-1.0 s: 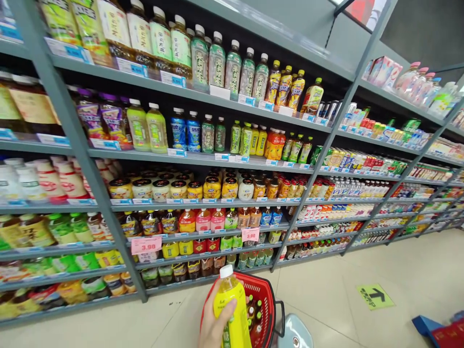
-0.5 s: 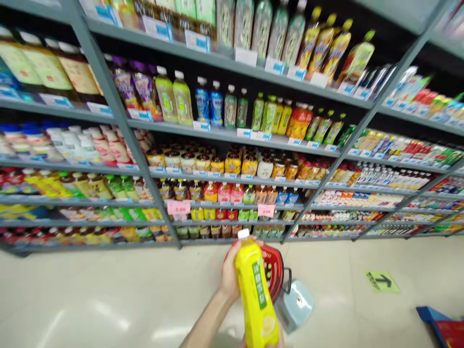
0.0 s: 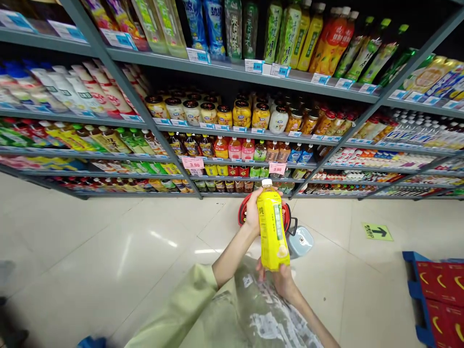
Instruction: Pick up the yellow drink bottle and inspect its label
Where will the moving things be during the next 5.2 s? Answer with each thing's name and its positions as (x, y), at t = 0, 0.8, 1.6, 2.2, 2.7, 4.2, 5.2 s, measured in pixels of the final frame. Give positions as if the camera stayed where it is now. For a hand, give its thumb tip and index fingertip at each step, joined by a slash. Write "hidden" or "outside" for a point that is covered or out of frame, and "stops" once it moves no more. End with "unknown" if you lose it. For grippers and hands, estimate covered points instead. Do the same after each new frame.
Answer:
yellow drink bottle: (273, 228) (290, 224) (271, 227) (286, 221) (291, 228) stops
left hand: (264, 188)/(276, 190) (284, 198)/(296, 190) (263, 197)/(282, 190) (291, 199)/(285, 190) (286, 199)/(293, 195) (286, 198)/(294, 195) (284, 199)/(294, 199)

